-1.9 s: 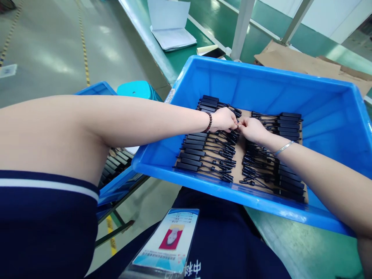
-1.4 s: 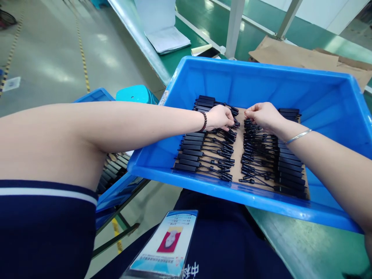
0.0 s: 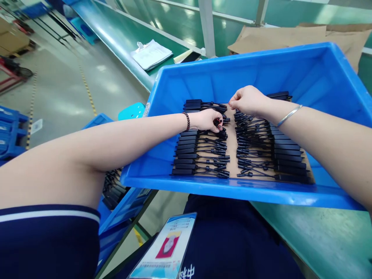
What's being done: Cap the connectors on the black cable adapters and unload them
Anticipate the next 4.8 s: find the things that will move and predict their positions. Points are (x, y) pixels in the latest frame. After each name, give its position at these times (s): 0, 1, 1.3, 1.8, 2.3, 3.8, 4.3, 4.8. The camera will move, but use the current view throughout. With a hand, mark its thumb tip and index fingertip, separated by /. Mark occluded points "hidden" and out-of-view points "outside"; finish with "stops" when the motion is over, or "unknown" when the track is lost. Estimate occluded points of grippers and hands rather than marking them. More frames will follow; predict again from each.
small red caps: (230, 105) (227, 113) (225, 115) (225, 116) (226, 119) (226, 94) (235, 112) (234, 120)
left hand: (219, 134)/(219, 129) (220, 129)/(223, 125) (225, 124)/(223, 119) (226, 120)/(221, 117) (225, 126)/(223, 121) (213, 149)/(219, 144) (212, 146)/(220, 141) (213, 144)/(219, 142)
right hand: (228, 107)/(231, 109) (230, 116)/(230, 117) (226, 120)/(226, 120) (227, 120)/(227, 121) (227, 122)/(228, 123) (228, 95)/(229, 97) (236, 113)/(237, 114) (235, 121)/(235, 121)

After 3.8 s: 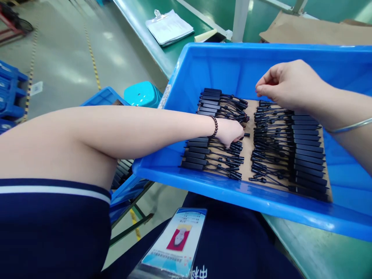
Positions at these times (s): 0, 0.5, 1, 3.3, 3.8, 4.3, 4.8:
small red caps: (257, 90) (261, 112) (257, 120) (241, 141) (242, 137) (242, 133) (243, 130)
right hand: (259, 91)/(258, 94) (263, 113)/(263, 114) (259, 122)/(258, 122) (239, 143)/(242, 147) unknown

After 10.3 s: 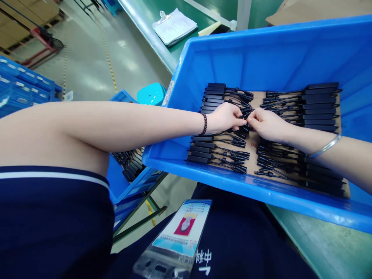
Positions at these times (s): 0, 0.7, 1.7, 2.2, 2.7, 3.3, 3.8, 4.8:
black cable adapters: (245, 119) (244, 119) (245, 120) (245, 121) (245, 121) (245, 125) (245, 127) hidden
left hand: (246, 123)/(242, 122) (245, 125)/(244, 125) (244, 125)/(245, 123) (243, 123)/(245, 120) (245, 122)/(245, 119) (245, 126)/(247, 126) (244, 123)/(244, 123) (230, 158)/(235, 155)
right hand: (249, 121)/(249, 125) (249, 122)/(248, 125) (251, 122)/(255, 127) (249, 118)/(250, 122) (249, 120)/(250, 121) (249, 122)/(248, 123) (255, 140)/(257, 139) (248, 138)/(261, 137)

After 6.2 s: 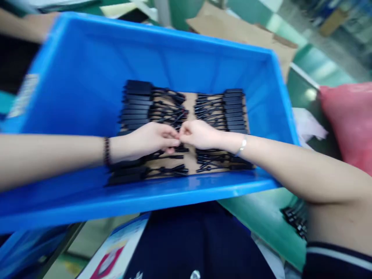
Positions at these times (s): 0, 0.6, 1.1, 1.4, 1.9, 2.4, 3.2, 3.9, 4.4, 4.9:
black cable adapters: (179, 146) (181, 141) (183, 132) (181, 141) (181, 137) (179, 139) (177, 141) (178, 142) (179, 148) hidden
small red caps: hidden hidden hidden hidden (185, 130) (180, 134) (181, 137) (182, 138) (185, 127) (182, 131)
left hand: (183, 144)/(180, 143) (184, 137)/(183, 137) (185, 138)/(186, 134) (186, 140)/(183, 140) (179, 143)/(180, 140) (177, 142)/(179, 139) (178, 140)/(177, 141) (179, 143)/(178, 142) (179, 144)/(180, 144) (172, 175)/(172, 176)
right hand: (179, 138)/(182, 139) (187, 133)/(188, 136) (188, 134)/(191, 136) (194, 132)/(189, 131) (184, 130)/(189, 138) (185, 138)/(183, 138) (182, 137)/(183, 138) (183, 138)/(184, 141) (190, 123)/(186, 129) (179, 127)/(190, 135)

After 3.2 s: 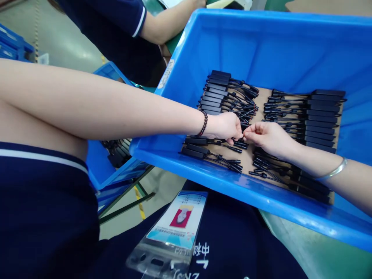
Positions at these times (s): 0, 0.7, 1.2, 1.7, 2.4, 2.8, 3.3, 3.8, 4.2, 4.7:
black cable adapters: hidden hidden hidden (237, 162) (239, 151) (239, 141) (240, 137) (238, 136) (238, 139) (240, 141)
small red caps: (244, 135) (244, 136) (254, 126) (250, 130) hidden hidden hidden hidden hidden hidden
left hand: (242, 137)/(240, 138) (242, 141)/(243, 140) (242, 142)/(241, 142) (226, 168)/(224, 168) (232, 159)/(243, 160) (240, 147)/(243, 144) (242, 142)/(240, 140) (240, 142)/(237, 140) (243, 143)/(237, 141) (244, 146)/(239, 145)
right hand: (245, 135)/(244, 137) (246, 137)/(245, 140) (262, 124)/(254, 129) (248, 125)/(257, 136) (252, 133)/(248, 134) (248, 130)/(245, 140) (245, 134)/(245, 141) (243, 138)/(239, 139) (242, 139)/(244, 142) (245, 139)/(245, 144)

